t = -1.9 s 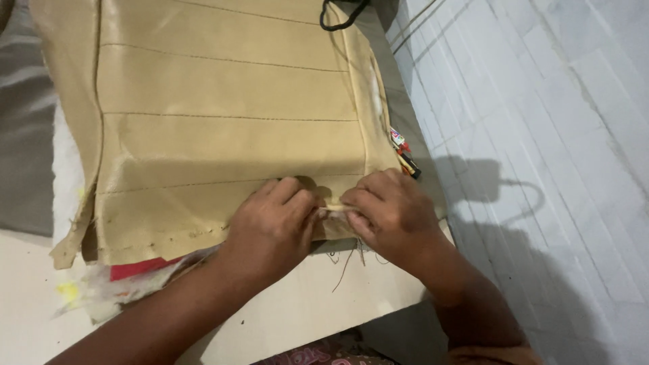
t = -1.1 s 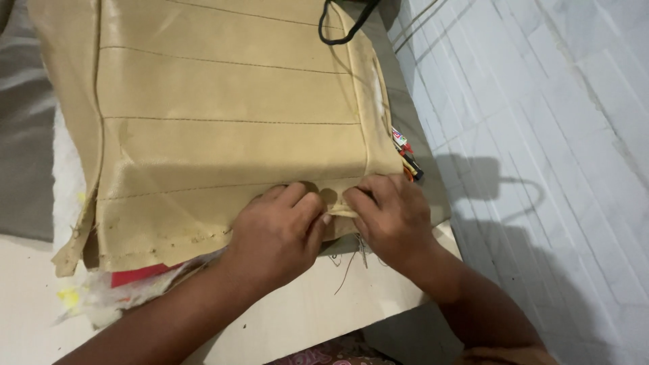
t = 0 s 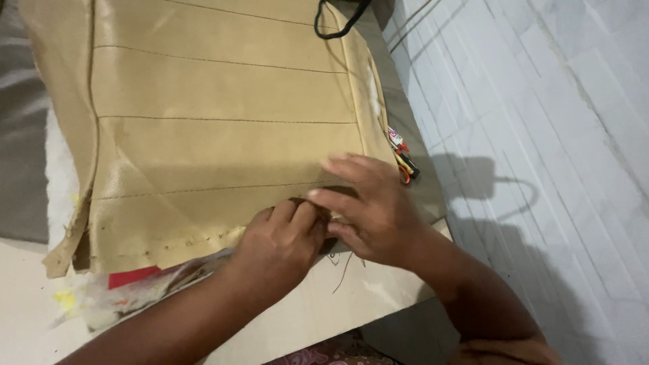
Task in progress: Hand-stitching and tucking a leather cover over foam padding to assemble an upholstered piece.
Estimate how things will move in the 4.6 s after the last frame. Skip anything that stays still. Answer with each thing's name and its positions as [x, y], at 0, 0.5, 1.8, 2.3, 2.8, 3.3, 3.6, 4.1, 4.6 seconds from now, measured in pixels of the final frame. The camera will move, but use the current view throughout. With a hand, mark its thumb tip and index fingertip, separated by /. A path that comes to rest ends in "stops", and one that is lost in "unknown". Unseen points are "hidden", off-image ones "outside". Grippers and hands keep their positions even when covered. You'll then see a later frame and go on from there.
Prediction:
left hand: [320, 229]/[318, 219] [270, 236]/[264, 223] [257, 227]/[254, 228] [248, 209]/[253, 226] [253, 212]/[258, 214] [267, 218]/[267, 231] [286, 230]/[276, 242] [277, 215]/[267, 232] [219, 249]/[225, 235]
right hand: [325, 220]/[318, 194] [298, 245]/[302, 209] [286, 208]/[277, 205] [295, 208]/[292, 216] [302, 213]/[296, 207] [308, 213]/[302, 214] [309, 212]/[323, 227] [260, 273]/[269, 262] [286, 242]/[268, 238]

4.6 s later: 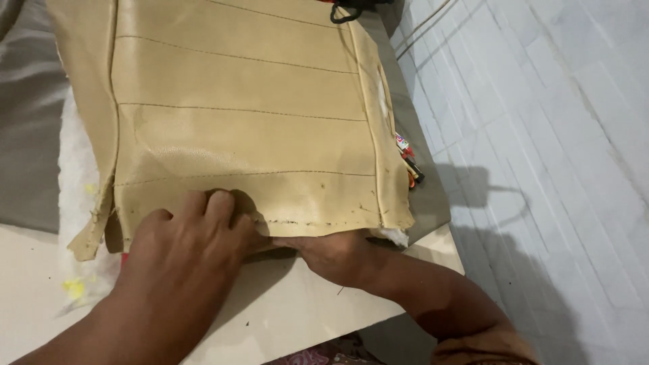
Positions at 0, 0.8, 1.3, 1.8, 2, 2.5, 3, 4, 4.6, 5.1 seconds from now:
left hand: [226, 245]/[232, 231] [263, 237]/[286, 210] [299, 247]/[283, 234] [296, 227]/[280, 226] [288, 231]/[290, 234] [292, 227]/[281, 237] [295, 225]/[279, 225] [279, 223]/[274, 230] [339, 280]/[323, 276] [344, 280]/[329, 269]
right hand: [292, 240]/[275, 236] [315, 270]/[302, 268] [285, 250]/[289, 180] [302, 232]/[305, 204] [322, 191]/[318, 197] [330, 197]/[312, 192] [315, 246]/[312, 204] [317, 213]/[321, 213] [425, 158]/[420, 157] [423, 159]/[429, 168]

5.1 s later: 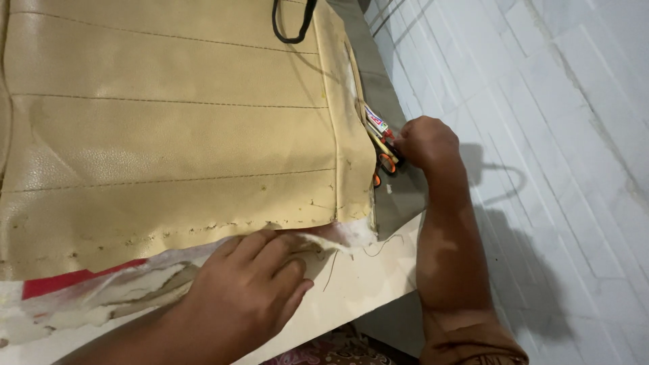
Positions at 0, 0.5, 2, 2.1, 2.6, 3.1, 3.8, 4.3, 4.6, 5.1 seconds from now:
tan leather cover: [177, 105] [174, 101] [175, 109] [174, 110] [173, 107] [182, 104] [183, 100] [179, 101] [179, 100] [168, 78]
thin tan thread: hidden hidden hidden hidden hidden hidden [353, 208] [335, 247] [370, 238] [348, 218]
left hand: [315, 280]/[298, 269] [315, 254]/[320, 252] [314, 226]/[333, 245] [309, 222]/[333, 246] [308, 222]/[334, 242] [308, 226]/[311, 264] [314, 227]/[323, 240] [311, 221]/[323, 252] [310, 220]/[323, 254] [304, 195]/[318, 210]
right hand: [401, 142]/[409, 151] [428, 150]/[429, 142] [358, 205]/[352, 220] [357, 210]/[352, 218] [334, 222]/[354, 223] [303, 215]/[304, 219] [314, 302]/[313, 304] [336, 234]/[340, 238] [352, 197]/[340, 176] [304, 190]/[293, 179]

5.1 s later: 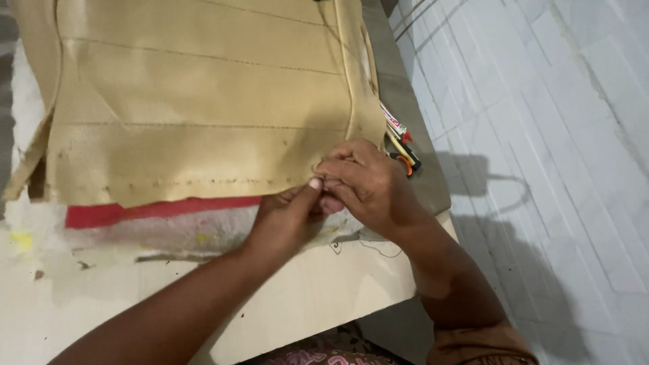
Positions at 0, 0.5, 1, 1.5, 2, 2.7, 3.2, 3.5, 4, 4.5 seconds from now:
thin tan thread: [363, 213] [343, 192] [347, 235] [341, 253] [340, 252] [340, 252] [340, 252] [341, 251] [338, 259] [339, 257]
left hand: [322, 187]/[334, 203] [305, 189]/[315, 208] [309, 184]/[327, 221] [321, 195]/[324, 213] [320, 197]/[323, 210] [316, 195]/[322, 215] [306, 190]/[320, 218] [309, 190]/[323, 220] [306, 192]/[318, 219] [319, 194]/[319, 229]
right hand: [323, 180]/[314, 169] [354, 188]/[347, 178] [375, 289]/[379, 291] [356, 194]/[338, 181] [361, 187]/[356, 195] [346, 186]/[337, 187] [337, 181]/[328, 186] [333, 189]/[335, 179] [310, 193]/[309, 184] [307, 206]/[306, 198]

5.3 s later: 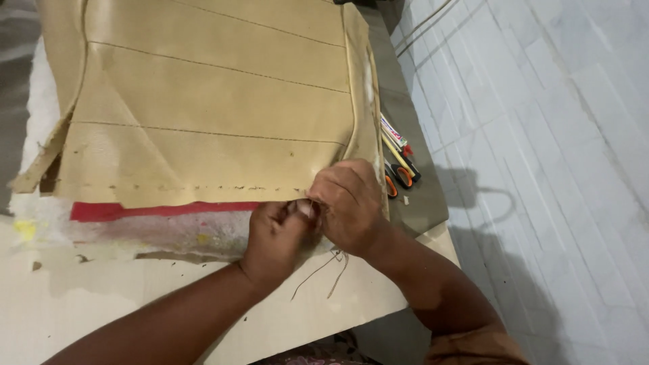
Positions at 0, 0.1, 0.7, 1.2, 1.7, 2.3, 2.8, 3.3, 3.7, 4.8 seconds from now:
thin tan thread: [338, 259] [338, 259] [338, 250] [325, 233] [324, 230] [324, 226] [311, 202] [316, 227] [336, 252] [319, 191]
left hand: [309, 209]/[316, 219] [303, 192]/[319, 217] [298, 190]/[312, 223] [299, 183]/[316, 219] [305, 189]/[311, 226] [310, 195]/[305, 228] [304, 186]/[308, 230] [310, 188]/[306, 219] [308, 201]/[302, 230] [305, 203]/[305, 229]
right hand: [305, 203]/[313, 195] [304, 201]/[309, 196] [356, 198]/[342, 185] [331, 230]/[336, 232] [303, 213]/[312, 198] [323, 243]/[329, 230] [325, 202]/[322, 201] [329, 271]/[335, 276] [348, 194]/[328, 189] [351, 192]/[331, 191]

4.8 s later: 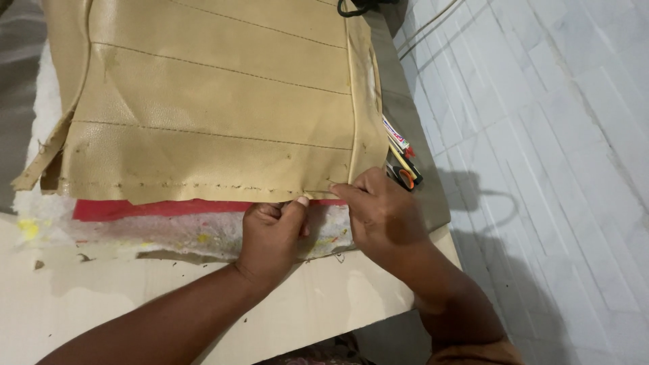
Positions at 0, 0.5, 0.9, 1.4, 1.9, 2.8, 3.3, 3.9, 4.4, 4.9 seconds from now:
thin tan thread: [320, 193] [312, 191] [325, 195] [319, 195] [317, 194] [312, 196] hidden hidden [333, 230] [294, 211]
left hand: [307, 205]/[307, 231] [304, 203]/[305, 230] [300, 205]/[302, 231] [304, 201]/[302, 227] [304, 205]/[303, 231] [300, 202]/[304, 222] [280, 193]/[296, 226] [289, 205]/[298, 217] [279, 195]/[290, 225] [287, 200]/[292, 223]
right hand: [352, 194]/[333, 193] [334, 190]/[322, 194] [359, 194]/[346, 199] [352, 192]/[335, 199] [340, 189]/[326, 195] [325, 191]/[318, 197] [314, 191]/[307, 188] [272, 195]/[275, 196] [317, 194]/[322, 174] [300, 248]/[306, 253]

